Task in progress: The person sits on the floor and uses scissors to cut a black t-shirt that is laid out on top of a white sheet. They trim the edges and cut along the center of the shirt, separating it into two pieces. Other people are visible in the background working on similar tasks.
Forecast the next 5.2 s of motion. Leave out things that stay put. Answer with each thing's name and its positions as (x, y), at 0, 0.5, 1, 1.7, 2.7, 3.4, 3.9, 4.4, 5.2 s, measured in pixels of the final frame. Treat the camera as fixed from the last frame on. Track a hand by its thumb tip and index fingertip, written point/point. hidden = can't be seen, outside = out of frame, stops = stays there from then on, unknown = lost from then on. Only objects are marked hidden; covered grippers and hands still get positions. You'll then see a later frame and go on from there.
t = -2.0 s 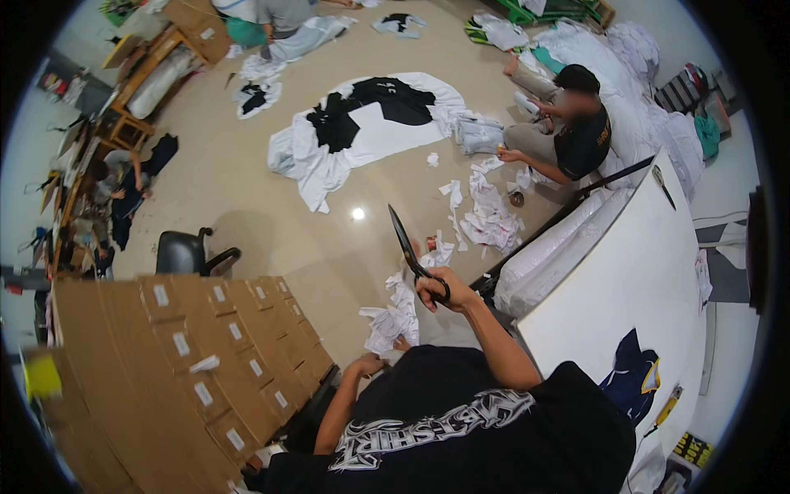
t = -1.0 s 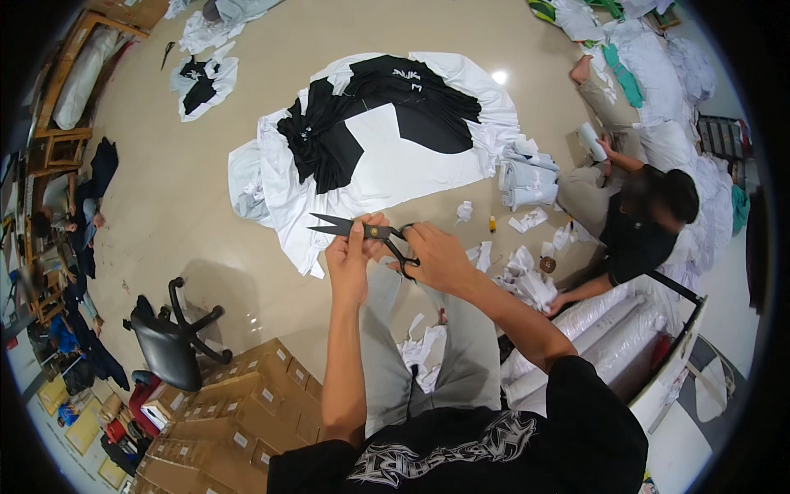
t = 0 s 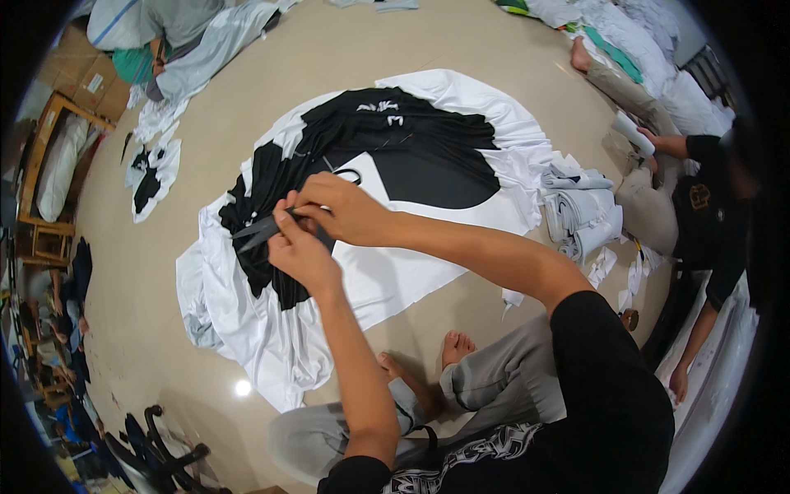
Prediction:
black tailor scissors: (294, 217) (302, 230) (191, 230) (248, 332) (358, 326) (423, 340) (418, 325) (395, 292) (372, 255)
left hand: (278, 211)/(289, 198) (263, 210)/(271, 201) (105, 223)/(129, 197) (210, 316)/(225, 314) (338, 299)/(337, 295) (383, 286)/(351, 259) (383, 305)/(347, 266) (381, 314)/(343, 268) (382, 318)/(346, 272)
right hand: (307, 214)/(304, 211) (357, 260)/(342, 239) (579, 260)/(585, 227) (547, 287)/(561, 278) (387, 358)/(387, 348) (416, 336)/(431, 351) (415, 326)/(424, 344) (390, 301)/(405, 312) (365, 261)/(383, 272)

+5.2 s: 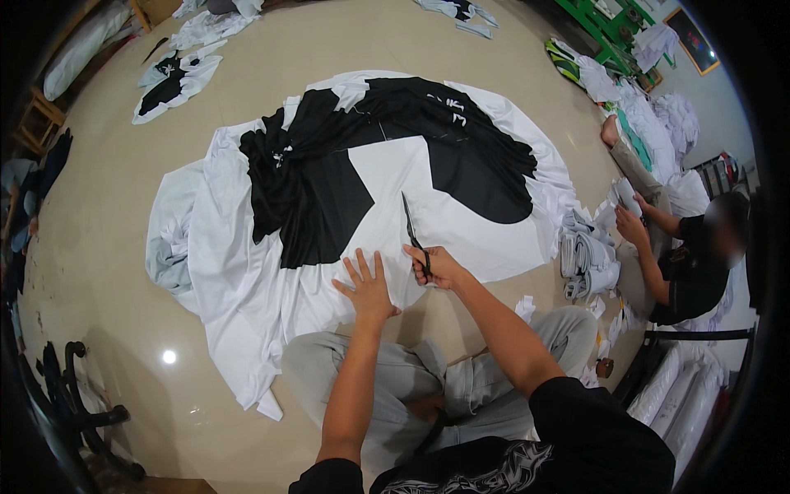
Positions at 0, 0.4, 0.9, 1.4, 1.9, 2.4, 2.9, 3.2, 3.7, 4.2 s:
black tailor scissors: (415, 241) (410, 215) (404, 183) (457, 254) (462, 221) (415, 118) (466, 139) (441, 132) (450, 127) (455, 191)
black and white shirt fabric: (377, 185) (377, 185) (377, 185) (376, 178) (382, 193) (374, 207) (379, 210) (372, 211) (374, 225) (372, 154)
left hand: (396, 314)/(374, 252) (398, 314)/(375, 255) (394, 309)/(373, 253) (402, 309)/(382, 271) (380, 244)/(363, 211) (333, 162)/(319, 158) (336, 150)/(309, 128) (327, 152)/(304, 130) (288, 158)/(287, 150) (355, 234)/(321, 193)
right hand: (405, 245)/(419, 262) (400, 218)/(414, 235) (396, 192)/(408, 208) (452, 268)/(471, 261) (453, 245)/(476, 240) (414, 137)/(432, 126) (458, 159)/(471, 136) (438, 153)/(449, 136) (462, 143)/(460, 135) (457, 205)/(468, 185)

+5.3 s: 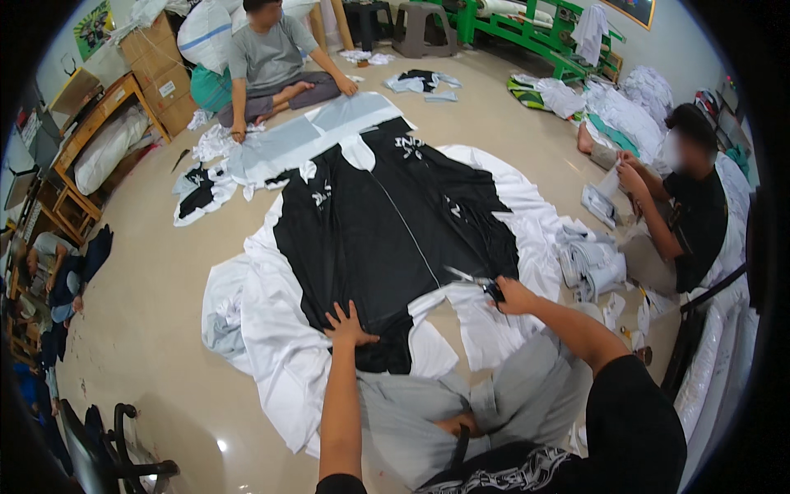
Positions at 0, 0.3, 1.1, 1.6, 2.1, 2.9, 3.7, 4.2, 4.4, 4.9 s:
black tailor scissors: (481, 283) (483, 294) (468, 340) (452, 330) (454, 335) (450, 323) (442, 308) (438, 301) (435, 296) (427, 280)
black and white shirt fabric: (389, 241) (397, 253) (395, 264) stops
left hand: (381, 338)/(348, 300) (404, 343)/(376, 312) (441, 374)/(426, 345) (447, 365)/(432, 347) (447, 363)/(432, 346) (427, 338)/(400, 302) unknown
right hand: (489, 304)/(500, 286) (477, 312)/(497, 302) (467, 340)/(481, 361) (447, 332)/(456, 348) (447, 339)/(460, 353) (445, 328)/(458, 341) (438, 314)/(451, 328) (434, 307)/(447, 321) (432, 303)/(445, 317) (423, 286)/(437, 301)

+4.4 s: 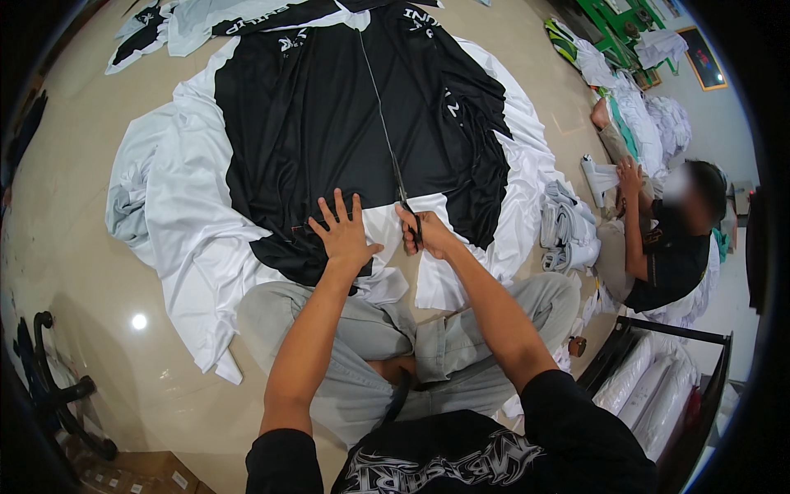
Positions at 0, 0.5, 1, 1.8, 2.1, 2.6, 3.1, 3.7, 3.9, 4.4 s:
black tailor scissors: (404, 199) (400, 176) (395, 156) (391, 137) (391, 138) (387, 123) (382, 109) (379, 92) (379, 94) (378, 87)
right hand: (397, 207)/(408, 229) (393, 183)/(404, 206) (388, 163)/(401, 185) (383, 139)/(395, 162) (381, 142)/(394, 163) (377, 127)/(389, 149) (374, 113)/(387, 135) (370, 95)/(382, 117) (368, 99)/(382, 117) (366, 90)/(380, 108)

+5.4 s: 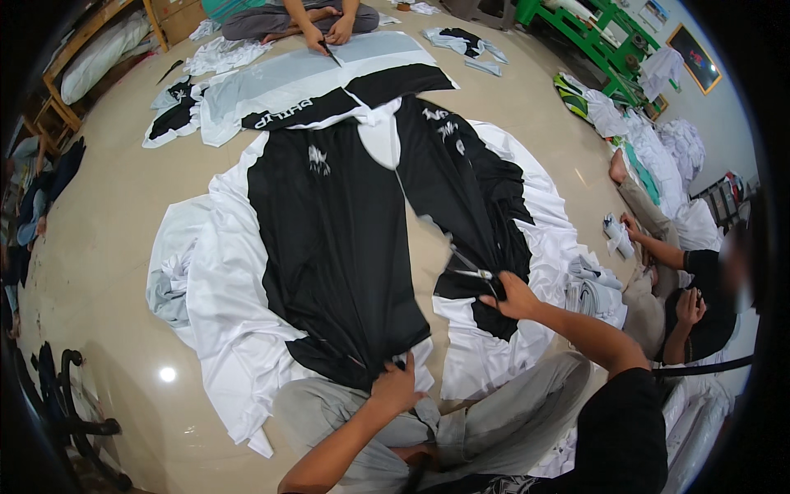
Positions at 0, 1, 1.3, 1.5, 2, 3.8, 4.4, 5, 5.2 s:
black tailor scissors: (481, 274) (479, 233) (488, 235) (488, 235) (466, 273) (429, 303) (430, 304) (423, 294) (422, 292)
black and white shirt fabric: (370, 241) (383, 277) (383, 270) (381, 269) (382, 262) (385, 281) (384, 281) stops
left hand: (424, 394)/(406, 352) (321, 205)/(313, 183) (261, 189)/(250, 173) (241, 208)/(234, 191) (375, 329)/(368, 298) (416, 354)/(397, 334) stops
right hand: (483, 300)/(498, 281) (480, 258)/(495, 238) (486, 257)/(502, 240) (487, 258)/(504, 240) (474, 301)/(485, 280) (427, 316)/(440, 333) (426, 319)/(442, 334) (421, 307)/(436, 322) (419, 307)/(435, 322)

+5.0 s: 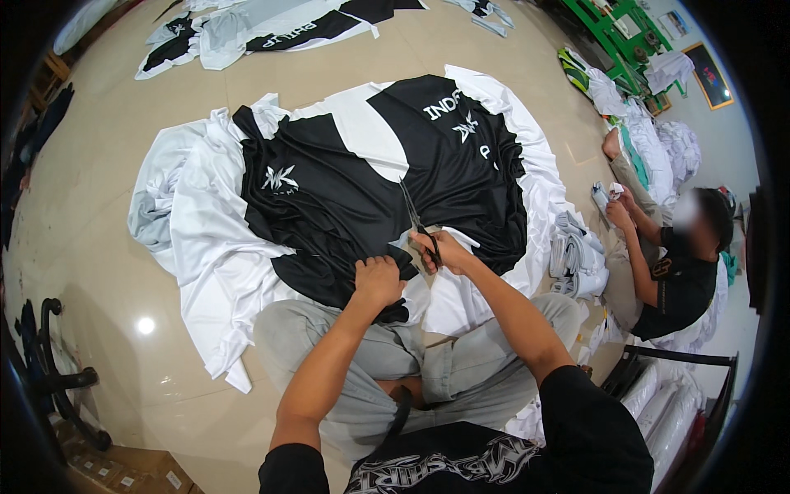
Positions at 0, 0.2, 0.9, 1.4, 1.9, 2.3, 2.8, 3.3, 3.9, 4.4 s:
black tailor scissors: (415, 220) (414, 218) (414, 213) (402, 195) (391, 167) (378, 147) (361, 114) (362, 108) (526, 190) (489, 180)
black and white shirt fabric: (368, 210) (367, 211) (365, 213) (351, 207) (345, 204) (334, 209) (327, 210) (321, 210) (301, 209) (303, 211)
left hand: (404, 284)/(384, 262) (403, 284)/(384, 263) (403, 288)/(383, 272) (403, 290)/(383, 276) (409, 292)/(388, 279) (409, 296)/(389, 283) (411, 300)/(389, 286) (404, 302)/(384, 290) (371, 215)/(371, 200) (369, 225)/(330, 196)
right hand: (412, 232)/(425, 251) (410, 232)/(425, 250) (413, 219)/(425, 242) (399, 203)/(415, 225) (388, 171)/(404, 191) (377, 149)/(393, 168) (361, 123)/(378, 143) (353, 115)/(372, 131) (515, 197)/(529, 201) (481, 197)/(495, 198)

